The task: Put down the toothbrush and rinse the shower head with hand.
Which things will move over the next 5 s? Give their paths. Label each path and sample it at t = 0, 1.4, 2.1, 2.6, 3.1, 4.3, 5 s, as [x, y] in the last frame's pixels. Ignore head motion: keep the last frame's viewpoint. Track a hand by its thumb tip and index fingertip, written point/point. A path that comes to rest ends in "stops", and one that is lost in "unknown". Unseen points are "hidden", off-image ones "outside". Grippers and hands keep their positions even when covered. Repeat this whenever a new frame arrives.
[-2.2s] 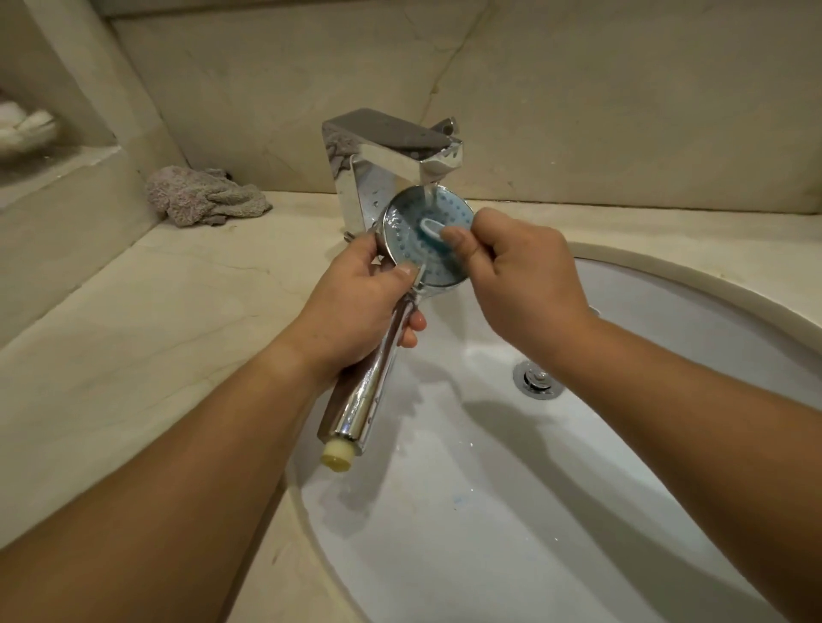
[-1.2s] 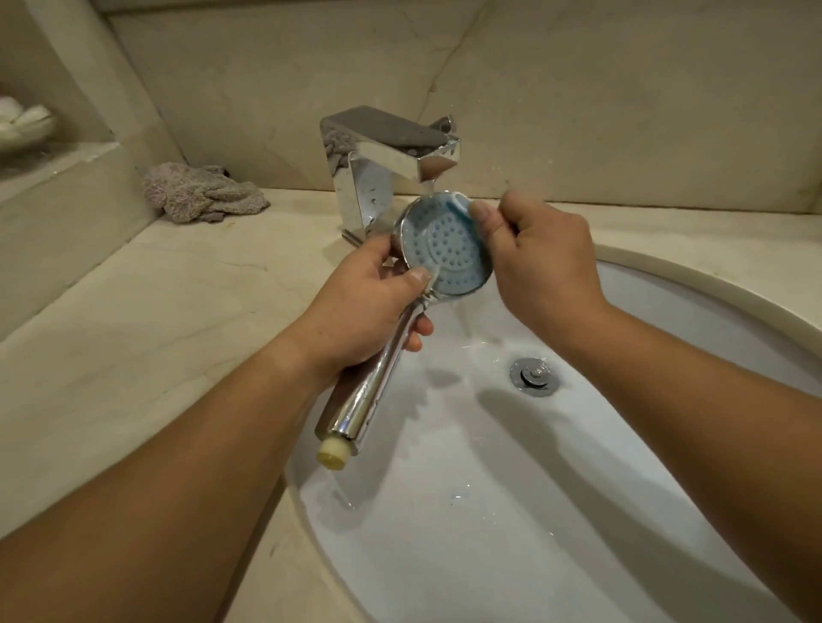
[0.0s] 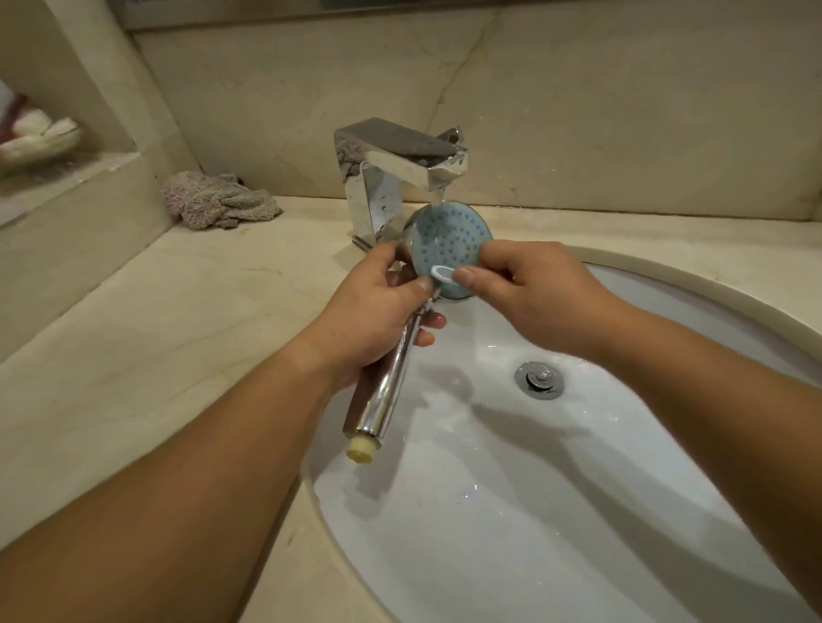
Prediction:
chrome shower head with blue face: [429, 295] [445, 313] [451, 316] [448, 314] [453, 314] [460, 325] [450, 316]
blue and white toothbrush: [446, 275] [541, 428] stops
left hand: [432, 279]/[432, 253] [429, 241]/[431, 230] [413, 237]/[450, 236] [402, 235]/[443, 233] [409, 236]/[450, 239] [406, 222]/[438, 236] [403, 239]/[448, 236]
right hand: [454, 267]/[490, 293] [452, 252]/[460, 233] [425, 237]/[463, 231] [481, 199]/[459, 228] [412, 260]/[467, 220] [432, 223]/[472, 236] [401, 267]/[456, 214]

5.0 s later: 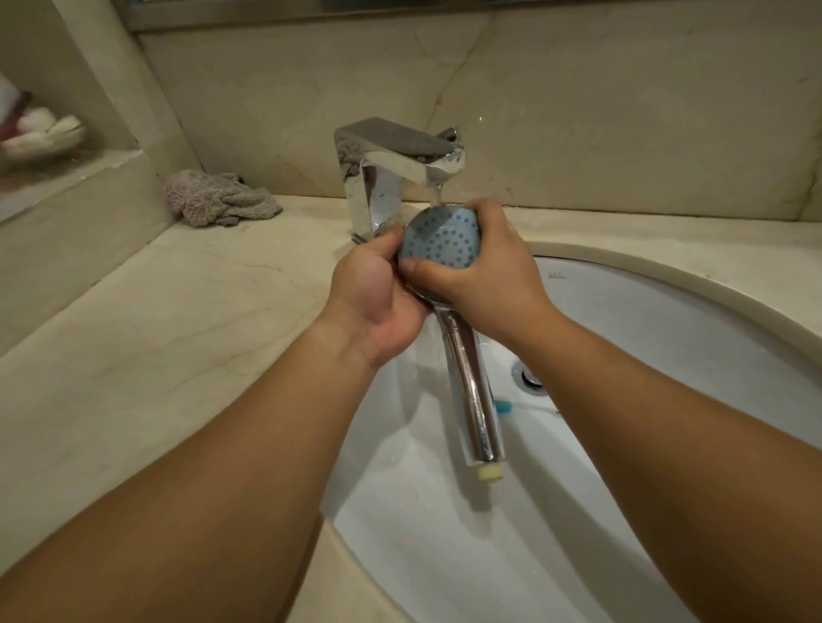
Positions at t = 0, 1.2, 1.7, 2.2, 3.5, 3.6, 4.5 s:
chrome shower head with blue face: [447, 311] [441, 302] [453, 295] [456, 306] [467, 332] [456, 334] [470, 368]
left hand: [402, 236]/[445, 233] [413, 232]/[436, 220] [424, 230]/[436, 214] [413, 232]/[439, 225] [450, 257]/[433, 236] [438, 256]/[417, 232] [440, 313]/[425, 305]
right hand: [400, 261]/[454, 212] [444, 275]/[451, 209] [465, 234]/[458, 206] [436, 196]/[453, 231] [466, 208]/[448, 260] [454, 221]/[445, 274] [462, 307]/[459, 309]

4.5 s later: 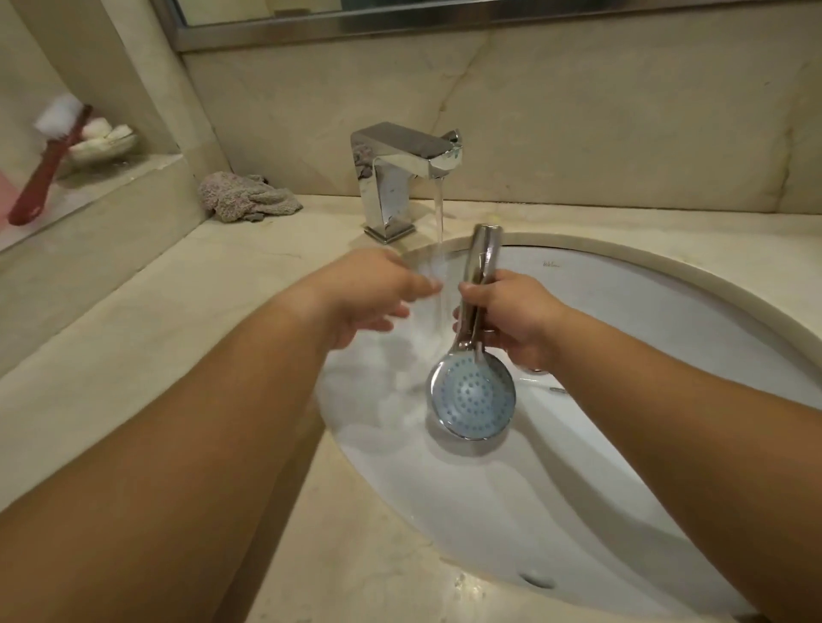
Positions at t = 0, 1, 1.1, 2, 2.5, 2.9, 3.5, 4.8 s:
chrome shower head with blue face: [469, 344] [449, 338] [450, 333] stops
left hand: [440, 289]/[427, 284] [453, 243]/[454, 219] [455, 240]/[456, 216] [452, 239]/[449, 213] stops
right hand: [461, 289]/[459, 292] [430, 290]/[431, 277] stops

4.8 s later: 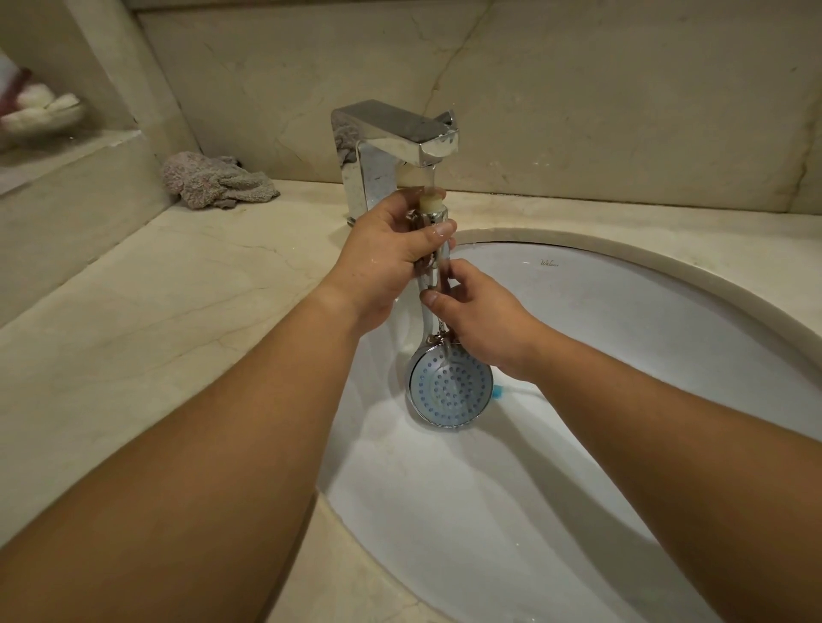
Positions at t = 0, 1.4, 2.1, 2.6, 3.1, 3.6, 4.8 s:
chrome shower head with blue face: [439, 337] [462, 343] [485, 327] [451, 322] [444, 319] [442, 314] [435, 260]
left hand: [447, 233]/[442, 201] [413, 249]/[411, 244] [461, 356]/[445, 352] [423, 238]/[452, 258] [416, 244]/[456, 248] [420, 227]/[444, 236] [409, 220]/[425, 223]
right hand: [421, 289]/[423, 273] [450, 364]/[452, 341] [502, 277]/[516, 261] [441, 243]/[462, 232] [425, 224]/[452, 234] [431, 228]/[442, 249] [454, 214]/[454, 262]

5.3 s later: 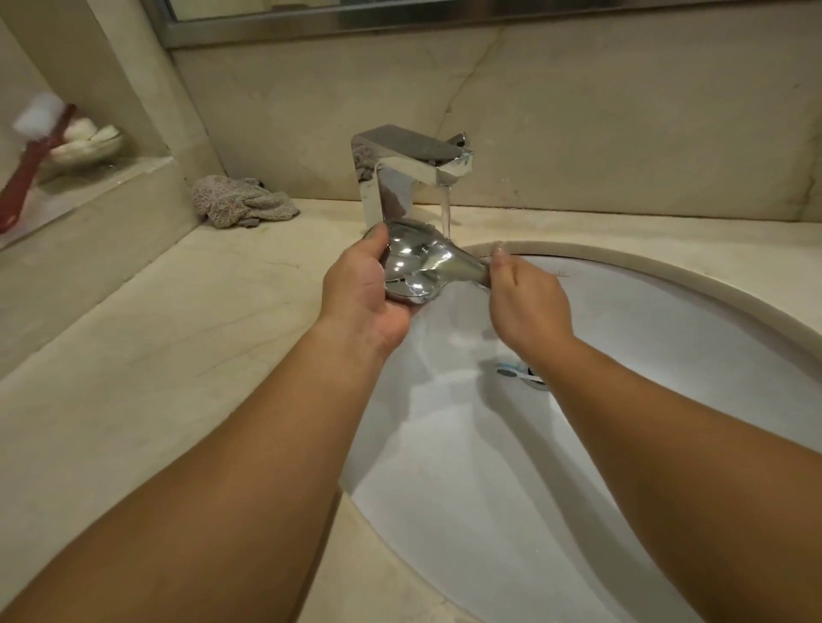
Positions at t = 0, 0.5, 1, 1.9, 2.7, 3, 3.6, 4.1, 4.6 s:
chrome shower head with blue face: [455, 265] [459, 266] [452, 252] [468, 325] [463, 322] [463, 326] [449, 317] [462, 317] [461, 315]
left hand: [389, 228]/[409, 227] [396, 233]/[415, 231] [398, 233]/[430, 230] [453, 272]/[437, 241] [423, 255]/[454, 252] [428, 252]/[459, 243] [408, 250]/[440, 243] [479, 257]/[444, 231] [478, 280]/[486, 297]
right hand: [503, 242]/[491, 286] [505, 247]/[504, 300] [421, 241]/[464, 263] [461, 275]/[453, 284] [419, 261]/[467, 251] [473, 215]/[470, 255] [417, 245]/[460, 250] [504, 225]/[473, 257] [515, 234]/[487, 263]

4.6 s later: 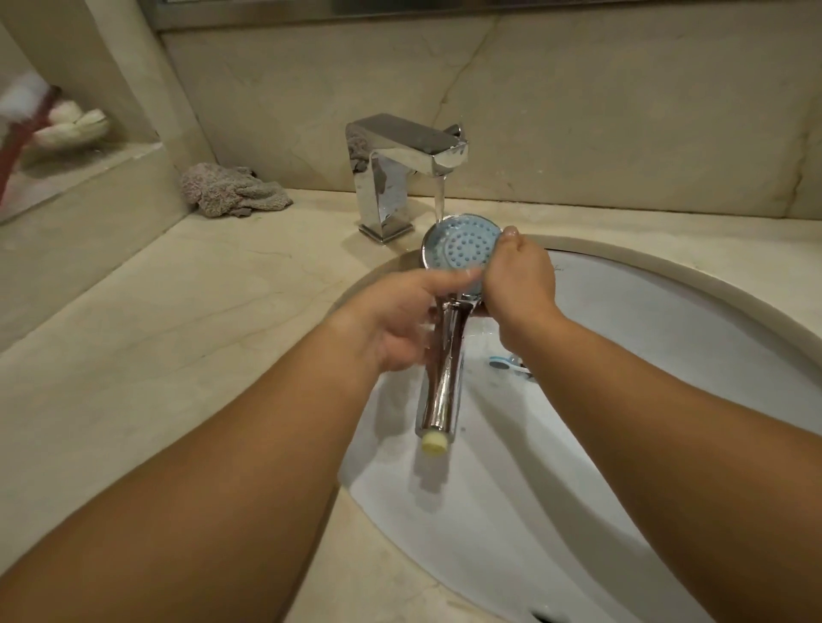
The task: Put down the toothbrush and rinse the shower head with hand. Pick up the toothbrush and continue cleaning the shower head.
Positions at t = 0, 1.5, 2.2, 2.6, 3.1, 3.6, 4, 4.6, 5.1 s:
chrome shower head with blue face: [456, 306] [425, 290] [433, 293] [427, 290] [430, 294] [429, 295] [430, 297] stops
blue and white toothbrush: [520, 369] [471, 246] [445, 266] [476, 238] [463, 236] [440, 243] [450, 229] [454, 215] [447, 222]
left hand: [473, 270]/[481, 288] [424, 249]/[446, 269] [406, 232]/[450, 260] [398, 226]/[450, 259] [401, 227]/[458, 263] [412, 230]/[459, 267] [413, 227]/[451, 265] [416, 229]/[449, 268] [430, 231]/[459, 277]
right hand: [511, 225]/[482, 255] [478, 242]/[491, 272] [455, 251]/[491, 289] [476, 234]/[510, 276] [469, 228]/[503, 269] [447, 234]/[490, 266] [450, 222]/[489, 263] [452, 207]/[493, 277] [443, 208]/[487, 277]

